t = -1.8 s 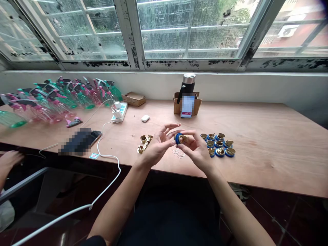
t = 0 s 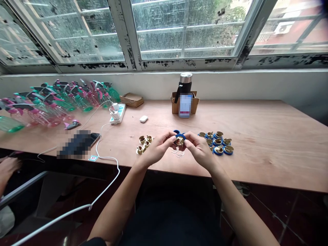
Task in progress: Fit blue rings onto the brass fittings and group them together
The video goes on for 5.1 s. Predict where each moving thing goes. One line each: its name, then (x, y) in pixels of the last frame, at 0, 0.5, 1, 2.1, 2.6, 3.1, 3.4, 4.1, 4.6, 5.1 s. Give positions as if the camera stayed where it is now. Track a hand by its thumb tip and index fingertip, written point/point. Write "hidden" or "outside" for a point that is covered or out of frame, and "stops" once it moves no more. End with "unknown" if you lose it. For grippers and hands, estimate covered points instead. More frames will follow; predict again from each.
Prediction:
brass fitting with flap: (179, 141) (179, 140) (179, 138) (168, 132) (170, 133) (165, 135) (166, 136) (168, 141) hidden hidden
blue ring: (180, 138) (179, 139) (179, 140) (168, 134) (169, 135) (165, 137) (166, 138) hidden hidden hidden
left hand: (178, 137)/(181, 141) (178, 140)/(181, 136) (181, 138)/(180, 133) (165, 131)/(170, 130) (167, 131)/(170, 128) (163, 130)/(170, 131) (164, 131)/(170, 132) (173, 135)/(174, 135) (180, 138)/(178, 145) (182, 140)/(179, 147)
right hand: (183, 140)/(181, 143) (182, 139)/(182, 135) (182, 139)/(181, 136) (184, 150)/(185, 153) (184, 150)/(186, 154) (184, 150)/(185, 154) (184, 150)/(185, 155) (182, 148)/(183, 152) (180, 141)/(183, 146) (179, 142)/(180, 147)

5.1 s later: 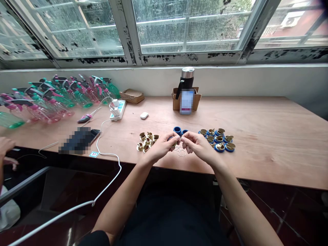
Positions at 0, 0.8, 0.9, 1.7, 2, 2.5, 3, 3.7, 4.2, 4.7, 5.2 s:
brass fitting with flap: hidden (175, 141) (177, 142) (179, 145) (177, 142) (178, 142) (182, 136) (176, 137) (204, 128) (228, 133) (228, 132)
blue ring: hidden (177, 140) (178, 142) (177, 146) (180, 142) (176, 141) (180, 136) (195, 132) (203, 130) (228, 135) (228, 135)
left hand: (184, 136)/(180, 143) (178, 130)/(179, 142) (180, 131)/(179, 142) (182, 138)/(178, 141) (181, 143)/(178, 142) (178, 141)/(178, 139) (180, 140)/(183, 133) (185, 142)/(179, 138) (180, 135)/(175, 132) (153, 125)/(151, 125) (151, 129)/(151, 129)
right hand: (180, 138)/(181, 143) (187, 137)/(186, 141) (186, 140)/(185, 143) (181, 148)/(182, 150) (180, 150)/(181, 154) (181, 149)/(182, 149) (185, 140)/(188, 137) (180, 149)/(176, 137) (196, 131)/(198, 128) (229, 130)/(229, 128) (229, 130)/(227, 128)

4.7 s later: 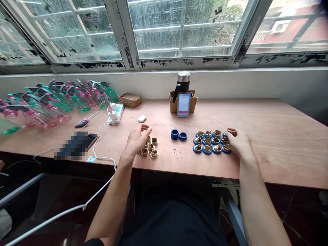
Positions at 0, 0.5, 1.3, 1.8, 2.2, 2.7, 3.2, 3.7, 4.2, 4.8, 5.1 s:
brass fitting with flap: hidden hidden (155, 131) (164, 136) (169, 136) (173, 141) (176, 139) (176, 139) (174, 144) (175, 146) (178, 144)
blue ring: (183, 135) (183, 135) (183, 135) (183, 134) (177, 133) (175, 139) (176, 140) (176, 140) (173, 141) (176, 142) (180, 139)
left hand: (151, 128)/(149, 129) (149, 132)/(149, 132) (154, 128)/(152, 130) (167, 133)/(162, 132) (173, 138)/(169, 135) (172, 131)/(177, 132) (174, 139)/(177, 127) (174, 137)/(176, 127) (173, 141)/(177, 129) (174, 141)/(180, 131) (177, 139)/(177, 133)
right hand: (226, 132)/(226, 130) (226, 132)/(224, 130) (197, 132)/(194, 130) (185, 141)/(182, 141) (182, 138)/(179, 139) (176, 145)/(174, 134) (176, 142)/(175, 133) (181, 139)/(178, 133) (177, 144)/(174, 138) (178, 146)/(177, 143) (181, 143)/(181, 140)

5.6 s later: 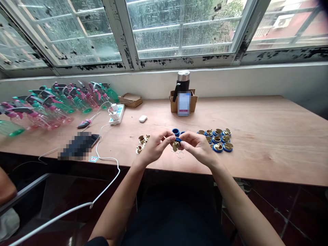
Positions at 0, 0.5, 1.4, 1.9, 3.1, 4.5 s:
brass fitting with flap: (177, 146) (177, 143) (177, 145) (178, 144) (173, 135) (172, 144)
blue ring: (177, 141) (177, 139) (177, 141) (178, 142) (174, 133) hidden
left hand: (176, 137)/(175, 142) (175, 134)/(176, 140) (176, 135)/(173, 145) (178, 136)/(175, 147) (170, 128)/(171, 132) (182, 138)/(178, 142)
right hand: (179, 143)/(177, 142) (180, 140)/(180, 141) (180, 138)/(179, 147) (181, 137)/(182, 146) (180, 137)/(179, 136) (182, 132)/(183, 138)

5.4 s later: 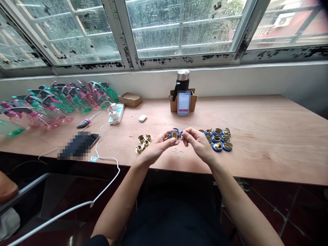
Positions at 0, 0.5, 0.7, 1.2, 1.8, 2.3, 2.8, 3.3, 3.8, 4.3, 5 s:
brass fitting with flap: (174, 136) (175, 137) (175, 137) (176, 142) (174, 143) (173, 139) (178, 139) (181, 141) (236, 137) hidden hidden
blue ring: (173, 135) (176, 137) (176, 137) (175, 142) (172, 143) (175, 140) (178, 140) (179, 142) (235, 139) hidden hidden
left hand: (179, 139)/(180, 133) (181, 144)/(181, 133) (180, 144)/(180, 133) (177, 152)/(177, 138) (175, 154)/(174, 140) (179, 149)/(174, 137) (179, 146)/(180, 137) (185, 150)/(180, 141) (152, 130)/(151, 128) (149, 133)/(149, 133) (153, 135)/(151, 135)
right hand: (183, 133)/(184, 138) (180, 140)/(182, 143) (180, 141)/(181, 143) (180, 149)/(177, 150) (179, 148)/(177, 150) (178, 145)/(178, 138) (175, 145)/(178, 137) (180, 141)/(181, 141) (235, 135)/(238, 137) unknown

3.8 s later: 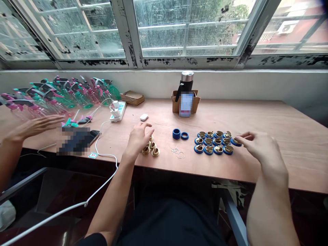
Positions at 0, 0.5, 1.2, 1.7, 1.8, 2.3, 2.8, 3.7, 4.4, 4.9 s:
brass fitting with flap: hidden (150, 138) (153, 137) (151, 127) (152, 128) (162, 131) (170, 138) (181, 136) (177, 139) (180, 136)
blue ring: (184, 136) (184, 136) (184, 136) (185, 134) (184, 135) (176, 135) (174, 136) (181, 135) (179, 138) (183, 134)
left hand: (153, 129)/(152, 127) (150, 133)/(150, 132) (154, 134)/(152, 135) (152, 122)/(150, 124) (155, 125)/(153, 125) (166, 135)/(165, 127) (175, 142)/(175, 129) (178, 138)/(176, 125) (176, 132)/(178, 140) (179, 133)/(180, 141)

